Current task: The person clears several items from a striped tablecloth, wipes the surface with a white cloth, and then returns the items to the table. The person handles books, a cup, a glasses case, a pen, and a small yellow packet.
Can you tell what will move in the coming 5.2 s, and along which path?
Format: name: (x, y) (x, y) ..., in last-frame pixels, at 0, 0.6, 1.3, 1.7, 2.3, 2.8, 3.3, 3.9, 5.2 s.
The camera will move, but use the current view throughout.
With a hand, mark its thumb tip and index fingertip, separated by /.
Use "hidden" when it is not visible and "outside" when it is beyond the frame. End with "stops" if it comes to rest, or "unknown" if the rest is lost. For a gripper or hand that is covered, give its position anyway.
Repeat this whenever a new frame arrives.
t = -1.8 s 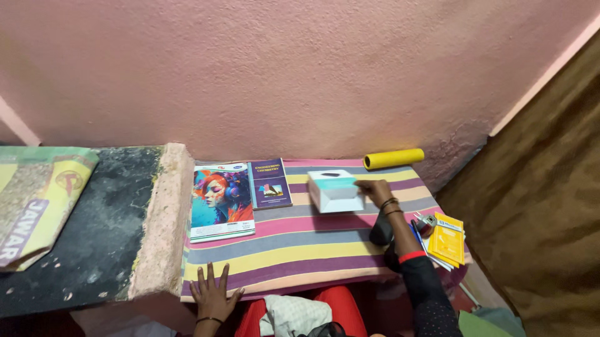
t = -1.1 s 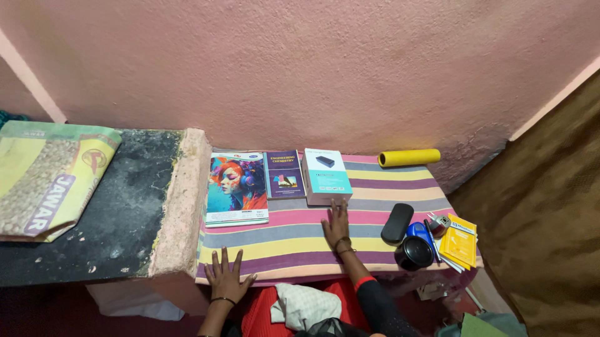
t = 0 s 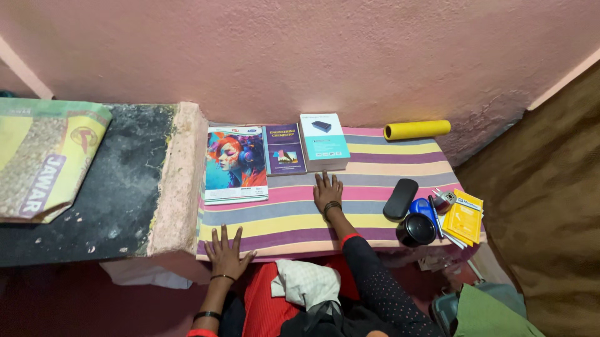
small yellow packet: (464, 216) (464, 216) (464, 216) (464, 216) (464, 216) (464, 216) (472, 224) (372, 186) (267, 217)
left hand: (255, 253)/(239, 228) (254, 237)/(238, 219) (260, 229)/(248, 207) (259, 241)/(248, 219) (262, 241)/(251, 219) (264, 239)/(253, 217) (265, 238)/(254, 215) (285, 256)/(276, 234) (246, 249)/(243, 239)
right hand: (312, 185)/(317, 170) (297, 193)/(300, 179) (298, 193)/(300, 180) (298, 221)/(302, 196) (391, 234)/(384, 218) (484, 238)/(474, 243) (476, 234)/(474, 239) (384, 213)/(383, 206) (301, 220)/(304, 209)

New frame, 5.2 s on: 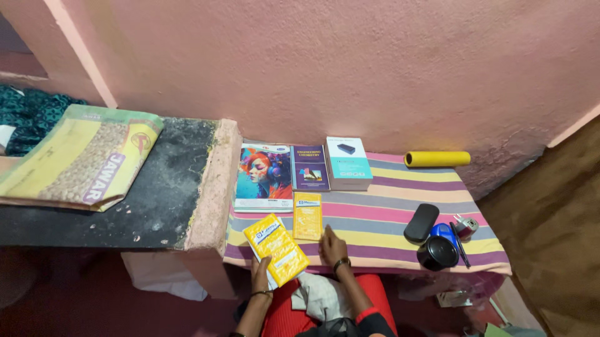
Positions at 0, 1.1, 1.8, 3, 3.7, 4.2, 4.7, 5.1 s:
small yellow packet: (277, 248) (305, 229) (335, 214) stops
white packet: hidden (274, 247) (281, 245) (307, 239) (365, 214) stops
white packet: hidden hidden (256, 239) (273, 249) (266, 245) (257, 246) (267, 250) (274, 249)
left hand: (269, 254)/(266, 246) (272, 253)/(266, 246) (273, 252)/(266, 248) (272, 255)/(267, 249) (259, 249)/(258, 245) (251, 250)/(251, 246) (261, 255)/(256, 245) (270, 256)/(262, 244)
right hand: (322, 232)/(324, 223) (321, 247)/(322, 242) (347, 222)/(351, 214) (321, 257)/(326, 248) (320, 241)/(325, 225) (311, 242)/(319, 223) (344, 233)/(355, 219) (350, 231)/(362, 216)

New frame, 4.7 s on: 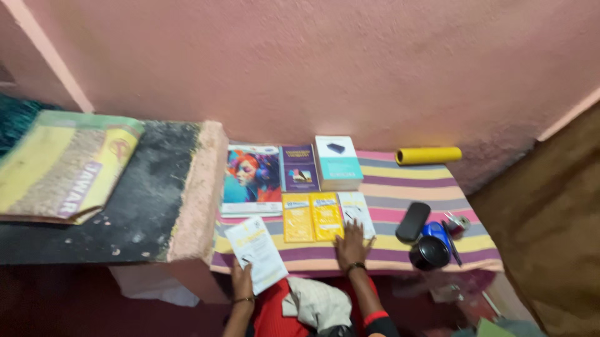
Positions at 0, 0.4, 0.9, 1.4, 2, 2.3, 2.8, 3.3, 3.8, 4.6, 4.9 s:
white packet: (256, 254) (263, 253) (302, 238) (392, 245) (400, 253) (389, 243) (381, 209) (383, 208) (378, 210) stops
left hand: (250, 260)/(244, 249) (259, 260)/(251, 247) (299, 245)/(286, 227) (337, 267)/(332, 245) (346, 261)/(341, 236) (360, 258)/(354, 233) stops
right hand: (334, 233)/(346, 218) (341, 231)/(353, 215) (323, 258)/(324, 249) (400, 266)/(402, 260) (409, 272)/(410, 263) (402, 265)/(411, 253) (386, 223)/(392, 211) (370, 232)/(376, 219) (369, 234)/(373, 221) (382, 228)/(387, 215) (421, 229)/(425, 215)

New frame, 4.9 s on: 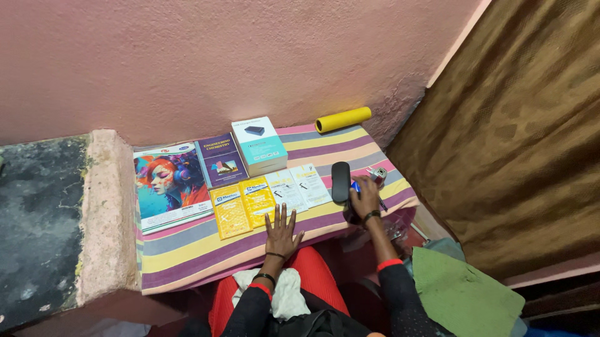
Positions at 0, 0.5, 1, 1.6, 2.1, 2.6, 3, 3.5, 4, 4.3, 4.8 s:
round black cup: (352, 213) (360, 209) (361, 208) (360, 208) (360, 210) (359, 209) (360, 210) (362, 209) (323, 215) (278, 241) (197, 266)
left hand: (303, 231)/(294, 209) (304, 231)/(293, 210) (293, 234)/(276, 215) (279, 237)/(259, 220) (271, 236)/(255, 219) (272, 236)/(257, 219) (278, 234)/(264, 216) (300, 233)/(295, 215) (313, 249)/(301, 214) (284, 262)/(268, 232) (219, 275)/(187, 264)
right hand: (352, 190)/(353, 177) (353, 213)/(363, 195) (351, 218)/(364, 193) (352, 218)/(365, 194) (351, 218)/(365, 193) (351, 219)/(364, 194) (351, 219)/(365, 195) (352, 219)/(366, 194) (320, 233)/(324, 203) (282, 261)/(275, 226) (334, 205)/(341, 184)

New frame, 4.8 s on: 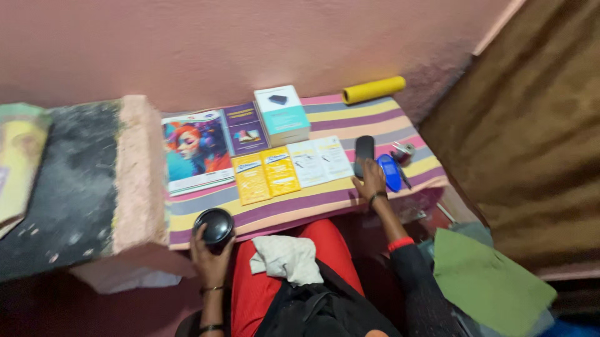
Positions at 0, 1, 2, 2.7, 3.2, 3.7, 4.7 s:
round black cup: (214, 227) (164, 248) (174, 242) (194, 234) (281, 196) (364, 165) (373, 167)
black glasses case: (364, 156) (258, 171) (203, 199) stops
left hand: (234, 238)/(204, 225) (186, 252)/(146, 251) (194, 249)/(156, 245) (211, 246)/(165, 236) (285, 216)/(261, 189) (323, 202)/(315, 177) (335, 196)/(326, 174)
right hand: (351, 178)/(360, 157) (274, 185)/(270, 159) (222, 211)/(203, 186) (229, 243)/(214, 207) (279, 220)/(279, 184) (356, 178)/(375, 155) (364, 176)/(387, 158)

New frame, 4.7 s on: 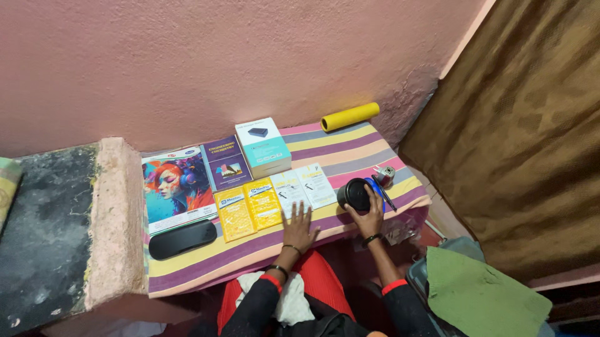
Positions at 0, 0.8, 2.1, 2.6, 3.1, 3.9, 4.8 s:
round black cup: (355, 195) (337, 165) (298, 153) stops
black pen: (384, 194) (384, 194) (380, 185) (377, 188) (374, 191) (181, 262) (182, 256)
left hand: (319, 227)/(309, 205) (330, 223)/(318, 201) (321, 225)/(314, 204) (245, 276)/(231, 253) (182, 287)/(149, 285) (152, 283)/(149, 274) (168, 276)/(160, 269)
right hand: (346, 205)/(367, 185) (329, 175)/(345, 152) (363, 203)/(377, 186) (366, 196)/(373, 187) (379, 201)/(385, 197) (209, 255)/(205, 251) (286, 224)/(282, 215)

